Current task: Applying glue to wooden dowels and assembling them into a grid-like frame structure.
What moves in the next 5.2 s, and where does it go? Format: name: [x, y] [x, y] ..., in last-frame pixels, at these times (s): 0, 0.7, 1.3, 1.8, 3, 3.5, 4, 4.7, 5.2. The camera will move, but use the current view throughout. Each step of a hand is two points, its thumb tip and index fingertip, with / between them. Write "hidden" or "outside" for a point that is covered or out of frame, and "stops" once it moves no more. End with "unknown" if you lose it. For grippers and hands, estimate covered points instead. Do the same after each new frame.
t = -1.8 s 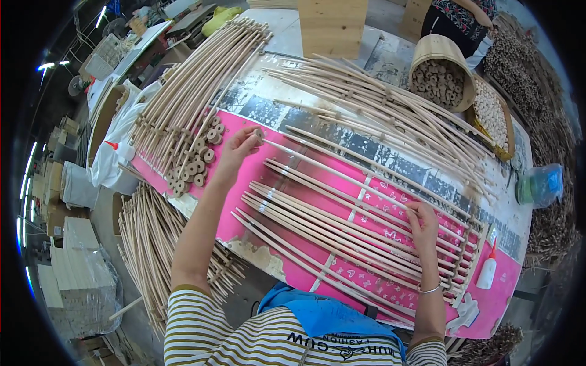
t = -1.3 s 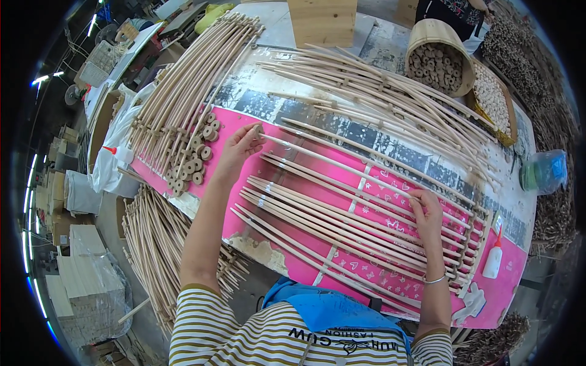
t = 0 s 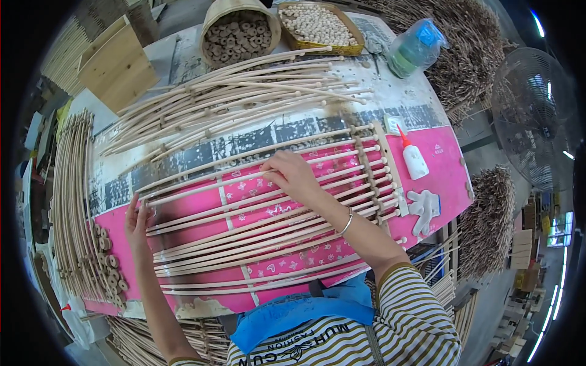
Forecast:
ball-tipped wooden dowel: [243, 178] [237, 183] [247, 182] [204, 244] hidden hidden hidden hidden hidden
brown ring disc: [144, 203] [159, 204] [159, 209] hidden hidden hidden hidden hidden hidden
left hand: [142, 207]/[137, 194] [163, 214]/[157, 199] [164, 221]/[157, 205] [188, 272]/[181, 247] [168, 365]/[163, 365] unknown
right hand: [265, 176]/[268, 171] [273, 175]/[275, 170] [268, 180]/[271, 176] [229, 231]/[227, 225] unknown

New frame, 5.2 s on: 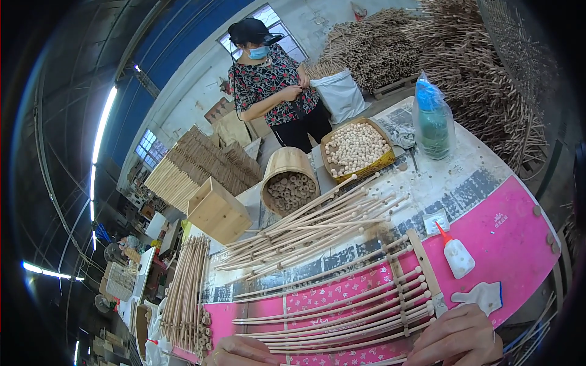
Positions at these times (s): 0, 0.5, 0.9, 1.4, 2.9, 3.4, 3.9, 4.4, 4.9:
left hand: outside outside outside outside [354, 347]/[363, 329] [362, 349]/[374, 328] [378, 361]/[390, 344] stops
right hand: outside outside outside [483, 345]/[489, 324] [523, 286]/[518, 282] stops

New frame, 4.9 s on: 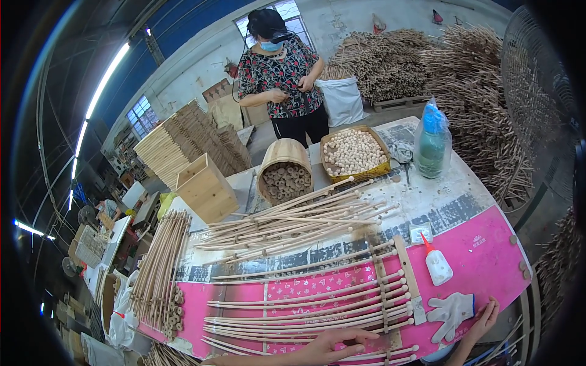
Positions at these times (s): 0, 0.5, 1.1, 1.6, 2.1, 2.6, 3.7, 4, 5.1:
left hand: [363, 349]/[375, 337] [365, 349]/[375, 339] [366, 351]/[377, 341] [366, 350]/[377, 339] [364, 350]/[375, 339] [365, 346]/[377, 336] outside/[368, 359] outside/[363, 357] outside
right hand: [493, 302]/[489, 298] [493, 303]/[488, 299] [493, 303]/[488, 299] [493, 303]/[489, 299] [492, 303]/[488, 299] [492, 303]/[486, 306] [491, 291]/[487, 287] stops

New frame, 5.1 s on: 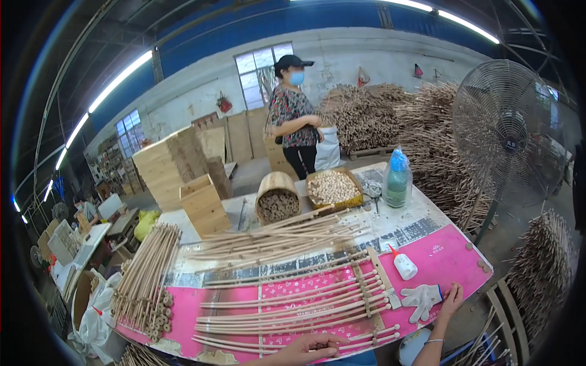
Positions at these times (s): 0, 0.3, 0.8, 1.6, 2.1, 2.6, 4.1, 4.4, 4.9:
ball-tipped wooden dowel: [282, 279] [282, 279] [282, 279] [276, 284] [269, 287] [268, 288] [277, 289] stops
brown ring disc: hidden hidden hidden hidden [190, 289] [198, 288] [211, 287] [217, 287] [217, 288]
left hand: [332, 352]/[345, 342] [335, 348]/[348, 335] [282, 323]/[288, 312] [168, 304]/[165, 299] [187, 291]/[192, 291] [195, 288]/[202, 291] [213, 297]/[212, 286] [218, 296]/[217, 286] [193, 304]/[188, 292]
right hand: [456, 284]/[451, 283] [465, 278]/[462, 275] [324, 277]/[321, 272] [305, 277]/[303, 273] [301, 278]/[299, 276] [300, 281]/[299, 278] [300, 285]/[302, 280] [300, 282]/[301, 279] [302, 273]/[300, 265]

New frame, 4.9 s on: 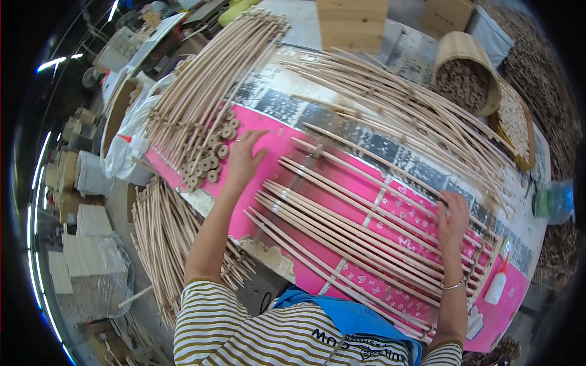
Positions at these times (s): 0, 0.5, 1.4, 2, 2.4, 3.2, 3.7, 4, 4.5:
brown ring disc: hidden hidden [295, 124] [321, 124] [327, 125] [328, 136] [330, 139] [332, 133] [332, 133]
left hand: [266, 151]/[266, 131] [226, 147]/[227, 140] [290, 120]/[298, 123] [309, 120]/[314, 129] [306, 118]/[313, 119] [316, 143]/[324, 127] [318, 141]/[325, 127] [259, 133]/[262, 123] [224, 161]/[222, 147]
right hand: [439, 204]/[444, 193] [437, 196]/[440, 193] [441, 201]/[443, 197] [440, 198]/[442, 191] [432, 193]/[434, 194] [432, 198]/[435, 196] [431, 199]/[433, 197] [432, 220]/[435, 214] [424, 231]/[427, 228]

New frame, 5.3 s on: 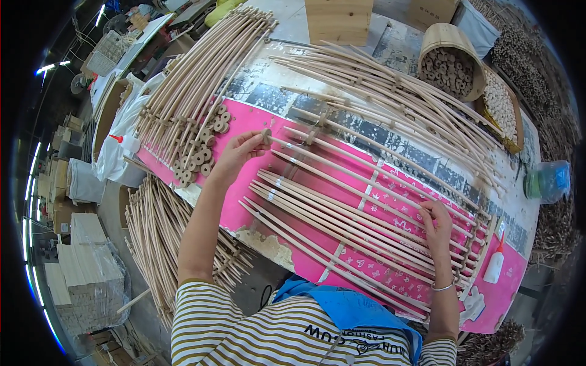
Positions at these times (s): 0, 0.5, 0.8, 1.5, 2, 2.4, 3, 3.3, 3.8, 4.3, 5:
brown ring disc: [266, 135] [288, 143] [277, 141] [301, 146] stops
brown ring disc: hidden hidden hidden hidden hidden hidden [256, 137] [262, 139] [275, 149] [277, 159] [292, 162]
left hand: [258, 134]/[268, 133] [283, 141]/[286, 145] [264, 138]/[269, 143] [290, 152]/[298, 134] [291, 155]/[297, 138] [213, 144]/[212, 133] [255, 141]/[254, 132] [260, 144]/[259, 134] [273, 155]/[272, 144] [279, 164]/[279, 151] [291, 168]/[291, 154]
right hand: [423, 210]/[424, 206] [418, 209]/[421, 206] [408, 202]/[411, 201] [414, 210]/[420, 204] [419, 206]/[423, 201] [408, 220]/[412, 215] [410, 217]/[412, 213] [412, 220]/[414, 216] [407, 217]/[410, 212] [396, 216]/[402, 212] [405, 218]/[410, 215]

